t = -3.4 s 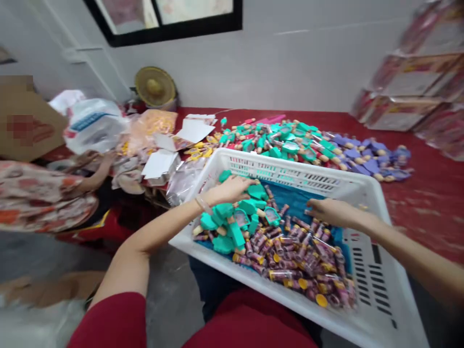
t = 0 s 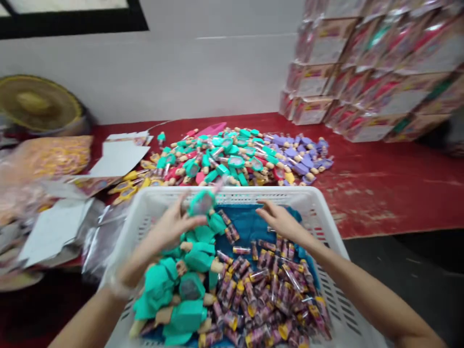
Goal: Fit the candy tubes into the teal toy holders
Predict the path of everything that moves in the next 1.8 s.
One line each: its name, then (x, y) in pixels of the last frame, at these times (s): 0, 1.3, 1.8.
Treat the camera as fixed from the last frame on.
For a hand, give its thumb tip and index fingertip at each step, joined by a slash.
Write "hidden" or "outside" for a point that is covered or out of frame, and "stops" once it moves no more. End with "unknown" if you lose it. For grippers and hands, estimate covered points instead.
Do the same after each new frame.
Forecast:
teal toy holder: hidden (225, 262) (233, 272)
candy tube with yellow cap: hidden (247, 245) (255, 261)
right hand: (256, 212)/(253, 206) (251, 251)/(244, 248) (253, 258)/(252, 260)

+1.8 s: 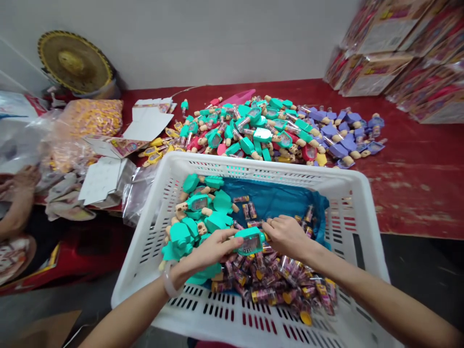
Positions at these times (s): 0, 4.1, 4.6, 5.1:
teal toy holder: hidden (247, 243) (245, 245) (246, 253)
left hand: (245, 239)/(245, 242) (239, 262)/(245, 236) (238, 267)/(240, 252) (238, 286)/(241, 262)

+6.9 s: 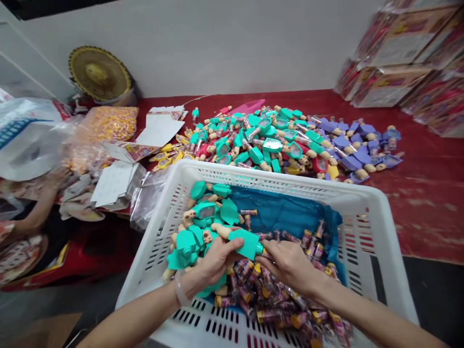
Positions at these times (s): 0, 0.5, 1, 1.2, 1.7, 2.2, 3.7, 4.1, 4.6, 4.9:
teal toy holder: (245, 243) (247, 251) (243, 240) (248, 246) (253, 252) (255, 263) hidden hidden hidden hidden
candy tube with yellow cap: (267, 252) (267, 260) (267, 247) (272, 260) (273, 247) (273, 266) hidden hidden hidden hidden
teal toy holder: hidden hidden hidden hidden (234, 230) (234, 230) (239, 231) (248, 249) (250, 246) (250, 251)
candy tube with yellow cap: hidden hidden hidden hidden hidden hidden (265, 229) (276, 248) stops
left hand: (244, 239)/(244, 234) (248, 244)/(248, 244) (247, 239)/(245, 236) (250, 246)/(251, 241) (245, 252)/(250, 262) (245, 265)/(253, 252) (239, 239)/(233, 234) (248, 258)/(248, 244) (250, 254)/(249, 243) (251, 260)/(250, 247)
right hand: (260, 255)/(261, 248) (262, 263)/(265, 264) (266, 255)/(264, 251) (264, 270)/(265, 269) (273, 237)/(271, 238) (277, 271)/(276, 272) (270, 235)/(263, 227) (273, 256)/(266, 247) stops

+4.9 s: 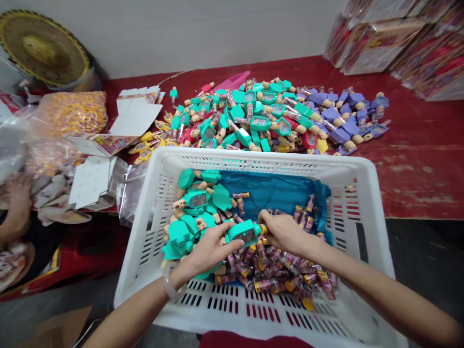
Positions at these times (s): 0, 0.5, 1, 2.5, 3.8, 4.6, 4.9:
teal toy holder: (242, 234) (248, 248) (250, 240) (250, 246) (244, 250) (247, 253) (248, 250)
candy tube with yellow cap: (266, 228) (269, 239) (270, 238) (268, 243) stops
left hand: (244, 242)/(243, 230) (250, 248)/(248, 256) (249, 250)/(248, 236) (245, 260)/(249, 231) (249, 250)/(245, 259) (254, 259)/(248, 256) (248, 258)/(251, 242)
right hand: (267, 233)/(262, 227) (267, 239)/(265, 240) (271, 241)/(268, 239) (268, 249)/(268, 246) (272, 244)/(269, 244) (267, 244)/(267, 246) (269, 253)/(267, 250)

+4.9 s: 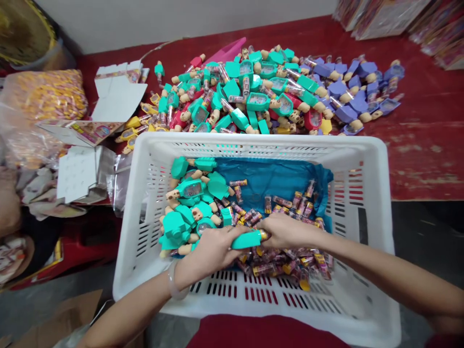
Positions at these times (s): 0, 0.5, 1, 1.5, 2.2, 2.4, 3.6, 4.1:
teal toy holder: (246, 240) (236, 226) (232, 227) (236, 231) stops
candy tube with yellow cap: (266, 235) (262, 214) (258, 210) (260, 217) (261, 217) (261, 218) (264, 218) (258, 220)
left hand: (245, 248)/(249, 231) (240, 236)/(241, 228) (237, 229)/(239, 234) (239, 234)/(240, 232) (234, 238)/(236, 240) (235, 242)/(238, 229) (240, 243)/(246, 242) (242, 245)/(239, 240)
right hand: (267, 242)/(265, 238) (264, 222)/(259, 215) (263, 208)/(258, 204) (262, 207)/(266, 214) (262, 227)/(260, 212) (261, 217)/(261, 218) (264, 217)/(260, 212) (262, 227)/(255, 219)

